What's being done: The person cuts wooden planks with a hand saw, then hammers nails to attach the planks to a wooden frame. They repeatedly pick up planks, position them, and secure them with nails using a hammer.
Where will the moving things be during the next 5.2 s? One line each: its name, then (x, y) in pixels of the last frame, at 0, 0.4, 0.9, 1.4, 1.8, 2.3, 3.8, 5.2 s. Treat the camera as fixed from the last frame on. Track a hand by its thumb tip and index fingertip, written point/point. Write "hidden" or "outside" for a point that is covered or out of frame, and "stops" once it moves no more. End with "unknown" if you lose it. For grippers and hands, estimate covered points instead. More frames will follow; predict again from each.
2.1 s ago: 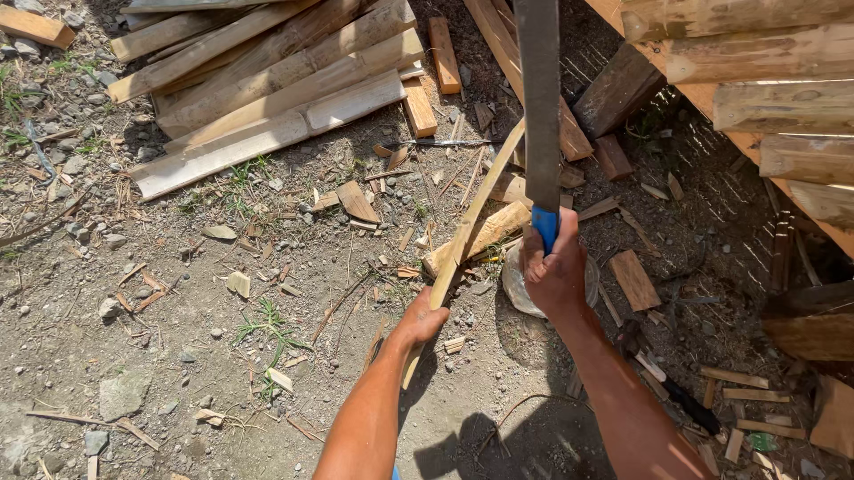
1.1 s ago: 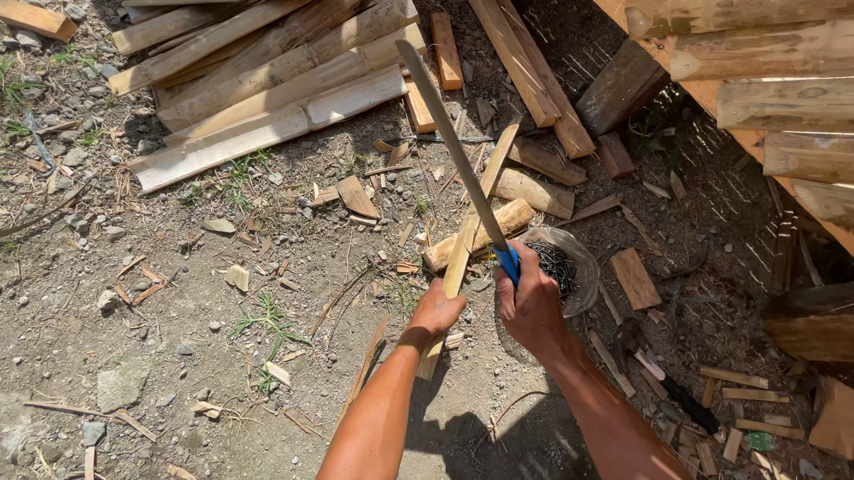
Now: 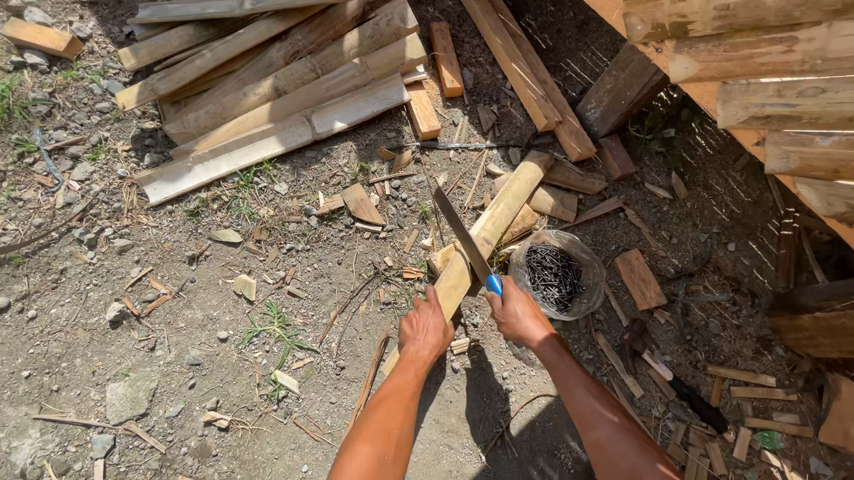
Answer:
machete with blue handle: (467, 243) (447, 227) (560, 149) (492, 273) (518, 201) (494, 235) outside outside
yellowish bamboo slat: (478, 243) (459, 251) (460, 264) (433, 298) (442, 301) (443, 302) (732, 280) outside
left hand: (444, 321)/(425, 288) (456, 311)/(438, 296) (450, 319)/(429, 295) (440, 306)/(415, 273) (447, 291)/(421, 268) (449, 290)/(423, 267) (567, 287)/(569, 282) outside
right hand: (488, 293)/(497, 289) (475, 290)/(487, 265) (516, 276)/(531, 255) (490, 311)/(499, 301) (492, 295)/(505, 279) (478, 301)/(490, 281) (701, 318)/(693, 314) outside

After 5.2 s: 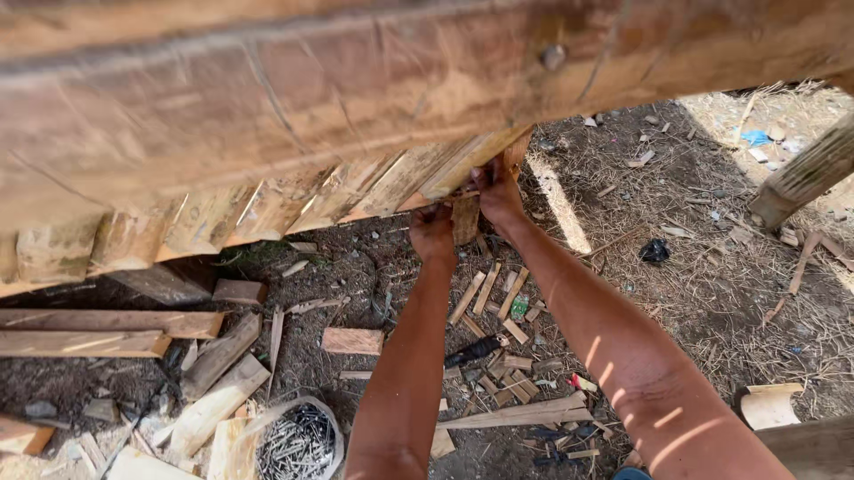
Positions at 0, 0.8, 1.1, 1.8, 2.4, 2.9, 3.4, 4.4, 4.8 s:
yellowish bamboo slat: (474, 160) (462, 172) (471, 171) (431, 189) hidden hidden hidden (475, 159) (437, 178)
claw hammer with black grip: (460, 356) (460, 356) (460, 356) (518, 281) (531, 195) (573, 223) (552, 201) (558, 204) (584, 206)
left hand: (447, 204)/(439, 207) (439, 206)/(434, 207) (467, 179)/(466, 173) (460, 181)/(460, 173) (509, 147)/(513, 140) (508, 132)/(498, 135) (524, 129)/(509, 131) (466, 156)/(487, 163) (473, 155)/(491, 162)
right hand: (475, 172)/(477, 153) (470, 172)/(473, 168) (484, 180)/(474, 182) (525, 296)/(522, 293) (544, 221)/(529, 221) (587, 236)/(563, 236) (559, 222)/(537, 235) (554, 218)/(536, 233) (549, 209)/(533, 219)

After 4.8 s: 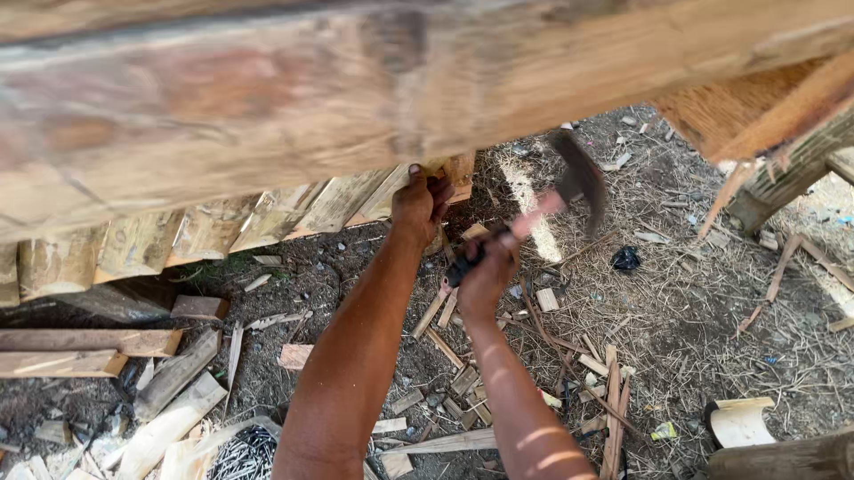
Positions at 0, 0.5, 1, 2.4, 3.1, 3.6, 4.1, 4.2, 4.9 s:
yellowish bamboo slat: (387, 191) (383, 205) hidden (445, 153) stops
claw hammer with black grip: (527, 221) (504, 207) (498, 212) (333, 381) (402, 323) (480, 241) (458, 257) stops
left hand: (417, 168)/(437, 174) (404, 196)/(417, 211) (379, 219)/(387, 211) (258, 443)/(261, 432) (307, 350)/(304, 337) (381, 246)/(384, 239) (380, 227)/(383, 220) (379, 226)/(384, 216) (386, 223)/(386, 210)
right hand: (484, 226)/(470, 236) (483, 221)/(463, 230) (478, 219)/(462, 225) (338, 404)/(356, 413) (408, 347)/(419, 350) (503, 263)/(514, 257) (487, 258)/(499, 243) (489, 260)/(498, 244) (482, 256)/(497, 243)

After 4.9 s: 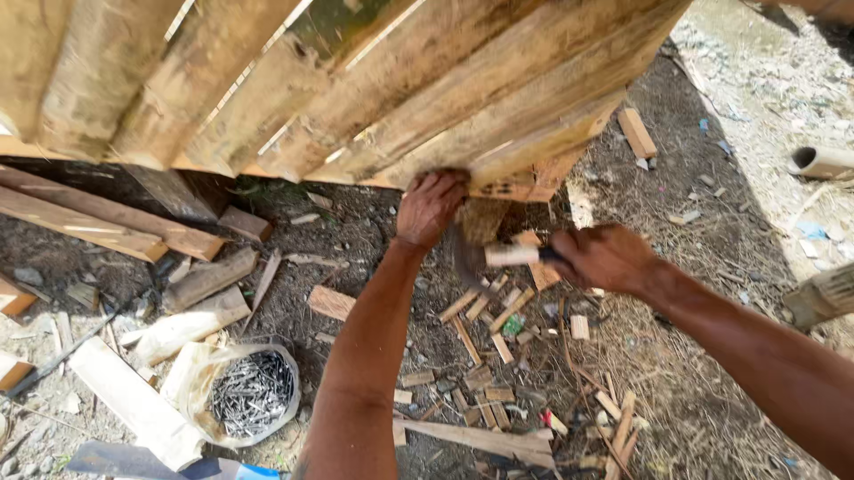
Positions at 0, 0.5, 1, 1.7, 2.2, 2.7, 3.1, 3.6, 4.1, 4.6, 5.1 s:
machete with blue handle: (194, 468) (194, 468) (194, 468) (194, 468) (194, 468) (194, 468) (194, 468) (200, 470) (325, 403) (549, 310) (587, 298)
claw hammer with black grip: (520, 255) (517, 233) (525, 269) (506, 266) (507, 225) (453, 341) (442, 354) stops
short weathered bamboo piece: (191, 324) (191, 324) (191, 324) (191, 324) (191, 324) (191, 324) (202, 319) (220, 305) (232, 249) (478, 214) (529, 171)
left hand: (462, 198)/(468, 186) (411, 230)/(420, 216) (423, 277)/(428, 274) (413, 296)/(414, 291) (385, 306)/(387, 302) (325, 337)/(325, 337) (193, 324)/(195, 316) (188, 336)/(166, 335) (166, 290)/(179, 278) (434, 242)/(429, 234) (489, 201)/(475, 196)
right hand: (550, 260)/(568, 252) (550, 257)/(564, 249) (547, 252)/(558, 236) (542, 263)/(552, 249) (529, 253)/(547, 239) (470, 353)/(475, 333) (330, 420)/(341, 417) outside/(234, 463) (369, 414)/(366, 391) (563, 364)/(566, 354) (589, 352)/(592, 344)

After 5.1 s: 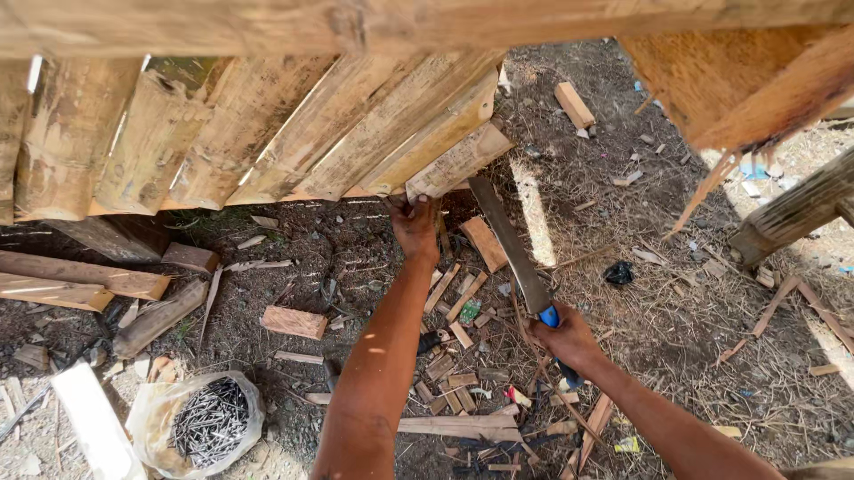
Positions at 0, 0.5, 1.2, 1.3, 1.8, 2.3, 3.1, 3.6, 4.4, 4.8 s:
machete with blue handle: (526, 277) (528, 268) (510, 210) (516, 198) (517, 163) (515, 166) (518, 170) (505, 238) (482, 259) (460, 290)
short weathered bamboo piece: (458, 163) (471, 156) (464, 224) (473, 195) (470, 159) (467, 161) (464, 162) (460, 152) (461, 149) (420, 248)
left hand: (421, 198)/(408, 195) (427, 196)/(414, 196) (439, 201)/(435, 184) (423, 218)/(413, 210) (439, 185)/(437, 193) (436, 183)/(443, 201) (442, 167)/(449, 186) (432, 171)/(440, 185) (443, 175)/(397, 193) (394, 239)/(374, 224)
right hand: (531, 330)/(534, 321) (523, 319)/(533, 311) (466, 241)/(474, 242) (473, 212)/(480, 216) (476, 165)/(487, 164) (468, 172)/(488, 168) (480, 180)/(495, 180) (498, 286)/(509, 261) (487, 309)/(487, 301) (463, 334)/(460, 329)

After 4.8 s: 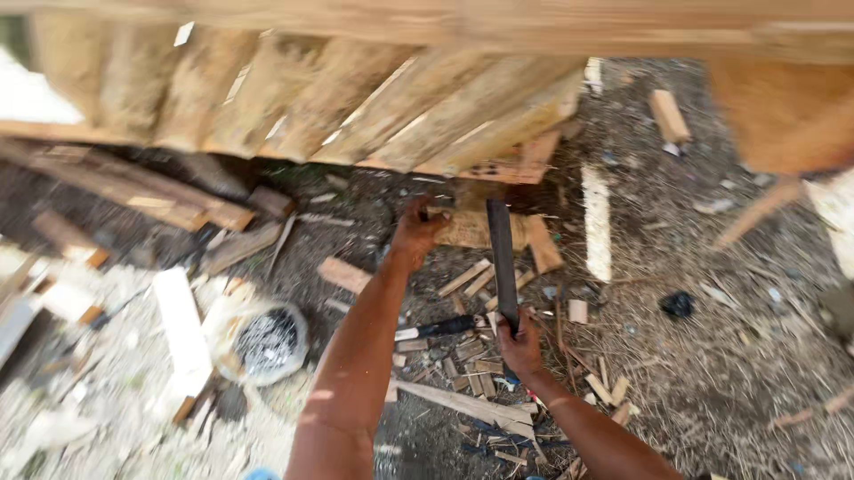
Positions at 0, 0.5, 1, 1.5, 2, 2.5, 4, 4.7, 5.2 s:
machete with blue handle: (504, 277) (371, 336) (213, 426) (227, 413) (139, 383) (133, 394) (67, 374) (131, 400) (139, 394)
short weathered bamboo piece: (474, 228) (169, 343) (109, 417) (145, 393) (181, 385) (191, 381) (174, 387) (181, 396) (183, 391)
left hand: (450, 215)/(435, 197) (135, 380)/(134, 360) (144, 437)/(109, 450) (167, 430)/(126, 420) (198, 413)/(195, 411) (212, 409)/(219, 413) (192, 419)/(209, 412) (195, 431)/(168, 432) (204, 425)/(194, 429)
right hand: (498, 318)/(496, 312) (388, 363)/(384, 345) (220, 467)/(221, 420) (233, 458)/(239, 428) (176, 431)/(178, 410) (184, 414)/(182, 400) (123, 423)/(130, 400) (175, 425)/(179, 405) (197, 417)/(201, 393)

